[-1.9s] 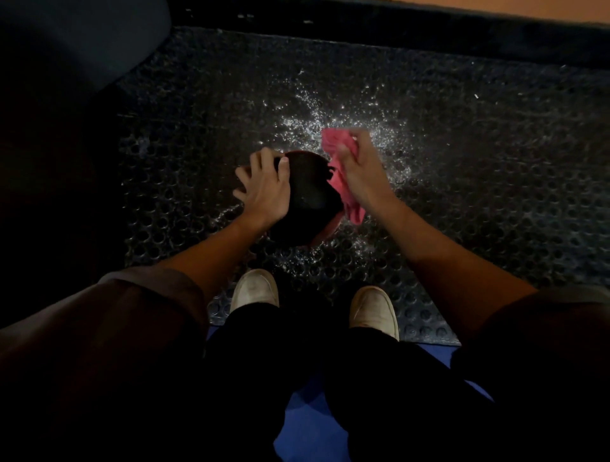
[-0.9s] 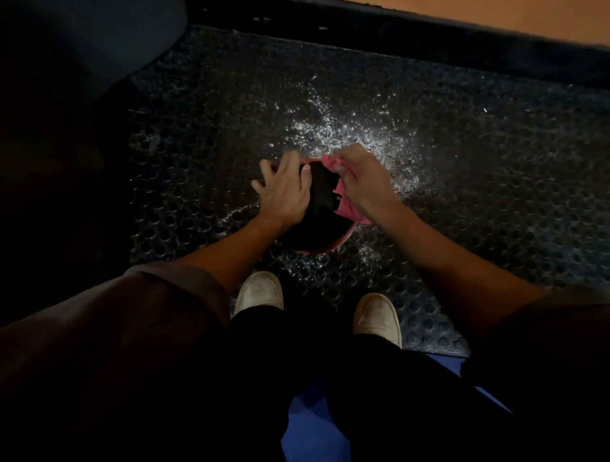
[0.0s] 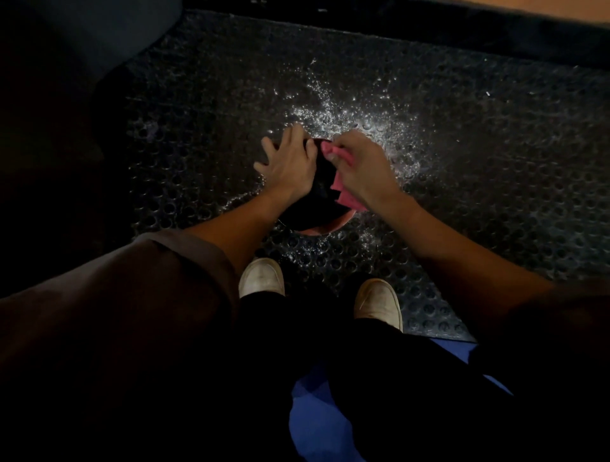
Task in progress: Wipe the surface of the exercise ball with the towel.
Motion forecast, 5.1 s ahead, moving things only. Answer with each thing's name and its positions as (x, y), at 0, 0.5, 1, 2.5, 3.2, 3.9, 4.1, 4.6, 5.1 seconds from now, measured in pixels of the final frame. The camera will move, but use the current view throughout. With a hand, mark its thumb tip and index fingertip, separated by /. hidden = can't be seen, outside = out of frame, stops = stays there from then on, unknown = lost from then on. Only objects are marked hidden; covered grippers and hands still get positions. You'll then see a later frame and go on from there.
orange and black exercise ball: (315, 188) (314, 189) (314, 187) (302, 189) (295, 189) (297, 187) stops
pink towel: (343, 179) (353, 183) (340, 194) (351, 173) (343, 181) (335, 186) (336, 187) (347, 180) (339, 183)
left hand: (309, 139)/(305, 143) (304, 143)/(306, 152) (302, 141)/(303, 149) (309, 145)/(306, 143) (292, 150)/(290, 147) (289, 143)/(284, 143) (280, 139)/(274, 140) (290, 137)/(281, 136) (290, 137)/(280, 132)
right hand: (326, 153)/(328, 155) (336, 151)/(339, 154) (321, 172)/(318, 168) (345, 132)/(345, 125) (333, 151)/(330, 158) (328, 162)/(324, 163) (326, 165)/(322, 166) (338, 149)/(337, 155) (331, 156)/(328, 155)

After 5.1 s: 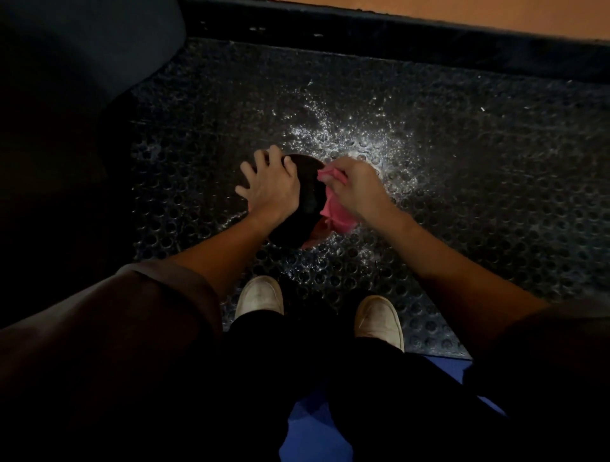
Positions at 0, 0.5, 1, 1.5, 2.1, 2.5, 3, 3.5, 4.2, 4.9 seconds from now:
orange and black exercise ball: (295, 202) (299, 202) (300, 202) (302, 198) (302, 198) (303, 207) (280, 216) (275, 221) (280, 216) (281, 213)
pink towel: (335, 202) (336, 201) (335, 207) (343, 193) (330, 195) (355, 214) (315, 195) (318, 218) (325, 215) (318, 208)
left hand: (285, 158)/(277, 152) (292, 161)/(297, 154) (286, 161)/(292, 159) (298, 155)/(300, 156) (297, 151)/(305, 152) (296, 167)/(306, 164) (253, 178)/(250, 179) (265, 186)/(258, 184) (272, 176)/(264, 175) (269, 170)/(262, 169)
right hand: (326, 176)/(323, 174) (323, 173)/(327, 181) (325, 186)/(327, 191) (335, 166)/(336, 172) (319, 189)/(314, 174) (352, 192)/(354, 193) (307, 177)/(305, 162) (304, 194)/(298, 195) (312, 186)/(313, 193) (301, 183)/(300, 186)

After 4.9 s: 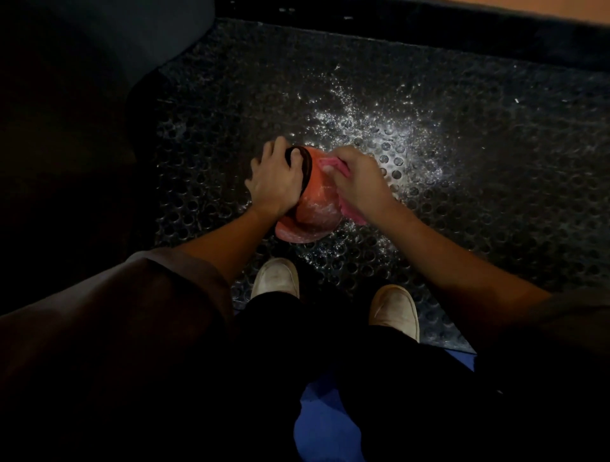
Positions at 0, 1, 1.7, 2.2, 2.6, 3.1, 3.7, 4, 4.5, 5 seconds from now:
orange and black exercise ball: (304, 194) (301, 195) (293, 195) (295, 191) (294, 190) (293, 196) (289, 203) (289, 200) (288, 205) (277, 201)
pink towel: (342, 191) (357, 166) (317, 173) (337, 175) (325, 165) (338, 200) (332, 210) (320, 201) (340, 207) (294, 179)
left hand: (295, 150)/(287, 150) (301, 147)/(297, 150) (280, 150)/(279, 149) (289, 144)/(289, 145) (289, 140)/(289, 143) (285, 149)/(284, 151) (272, 161)/(272, 160) (275, 154)/(275, 155) (277, 165)/(281, 162) (263, 152)/(260, 153)
right hand: (327, 164)/(325, 168) (355, 129)/(355, 128) (307, 166)/(312, 175) (321, 144)/(318, 146) (313, 153)/(312, 155) (333, 176)/(330, 178) (326, 189)/(323, 195) (312, 187)/(312, 191) (330, 179)/(326, 179) (281, 167)/(281, 163)

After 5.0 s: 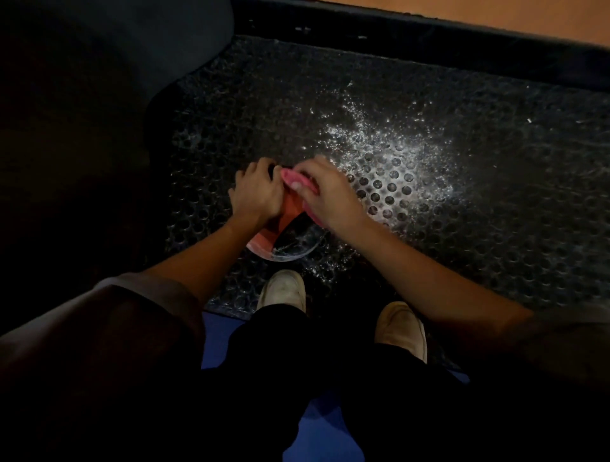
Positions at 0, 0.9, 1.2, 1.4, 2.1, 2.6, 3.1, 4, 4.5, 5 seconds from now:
orange and black exercise ball: (287, 213) (285, 212) (292, 204) (301, 196) (307, 193) (304, 194) (310, 193) (319, 200) stops
pink towel: (305, 193) (340, 211) (338, 186) (364, 182) (359, 213) (344, 179) (357, 200) (350, 177) (335, 190) (346, 178)
left hand: (275, 166)/(272, 166) (281, 167)/(278, 165) (285, 148)/(281, 151) (309, 153)/(306, 149) (300, 147)/(302, 152) (294, 149)/(295, 152) (297, 147)/(296, 151) (307, 152)/(310, 154) (288, 164)/(289, 159) (302, 156)/(301, 160)
right hand: (292, 181)/(293, 177) (324, 179)/(320, 180) (319, 158)/(319, 154) (357, 150)/(358, 145) (356, 179)/(349, 178) (336, 154)/(334, 157) (355, 167)/(350, 167) (343, 164)/(343, 169) (318, 180)/(319, 185) (337, 166)/(337, 175)

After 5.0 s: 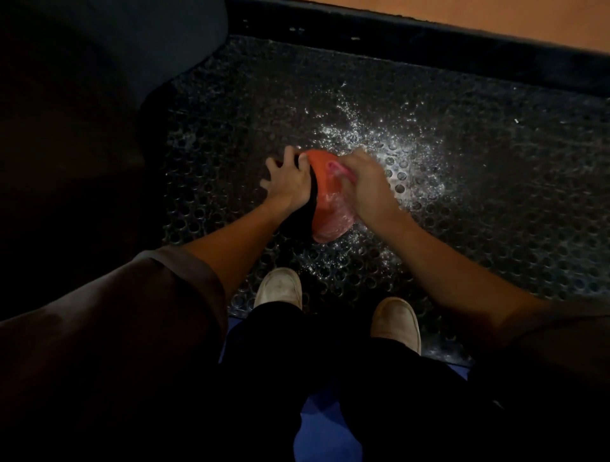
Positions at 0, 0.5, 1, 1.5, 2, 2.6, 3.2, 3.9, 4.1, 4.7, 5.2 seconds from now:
pink towel: (343, 176) (341, 184) (369, 182) (325, 179) (348, 189) (353, 204) (350, 189) (345, 179) (359, 201) (333, 194) (331, 187)
left hand: (300, 155)/(298, 159) (299, 156)/(300, 161) (302, 157)/(299, 158) (291, 162)/(289, 165) (269, 166)/(263, 169) (307, 165)/(307, 159) (309, 167)/(303, 166) (311, 164)/(305, 164) (309, 163)/(303, 163) (285, 158)/(278, 157) (307, 157)/(304, 155)
right hand: (335, 165)/(334, 173) (330, 172)/(330, 181) (364, 139)/(360, 148) (319, 189)/(322, 177) (346, 170)/(341, 164) (348, 170)/(345, 167) (344, 163)/(334, 153) (342, 160)/(330, 145) (353, 175)/(343, 164) (333, 189)/(319, 174) (330, 187)/(325, 184)

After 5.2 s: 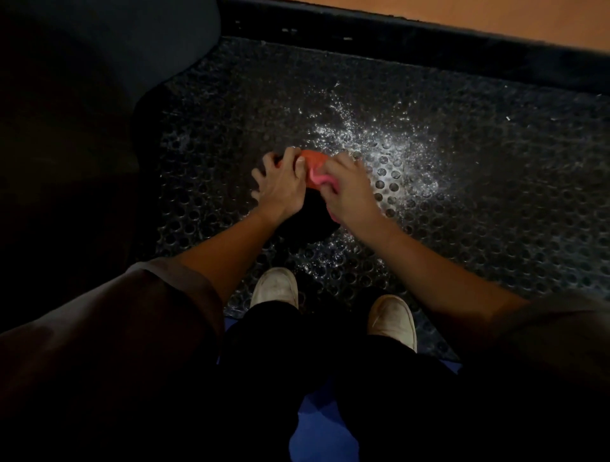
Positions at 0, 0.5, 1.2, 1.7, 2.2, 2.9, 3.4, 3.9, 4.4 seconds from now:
orange and black exercise ball: (303, 195) (305, 194) (305, 193) (306, 196) (306, 193) (304, 194) (291, 202) stops
pink towel: (325, 186) (342, 199) (330, 199) (331, 198) (336, 196) (328, 192) (351, 192) (313, 187) (331, 199)
left hand: (301, 157)/(298, 154) (300, 153)/(296, 152) (297, 152)/(292, 152) (310, 156)/(305, 152) (300, 151)/(297, 151) (296, 151)/(292, 155) (263, 169)/(267, 170) (277, 165)/(274, 168) (284, 159)/(280, 163)
right hand: (324, 185)/(318, 183) (341, 180)/(331, 178) (332, 194)/(325, 191) (320, 185)/(316, 179) (328, 172)/(324, 174) (319, 183)/(320, 182) (339, 162)/(337, 152) (294, 181)/(289, 166) (320, 169)/(316, 170)

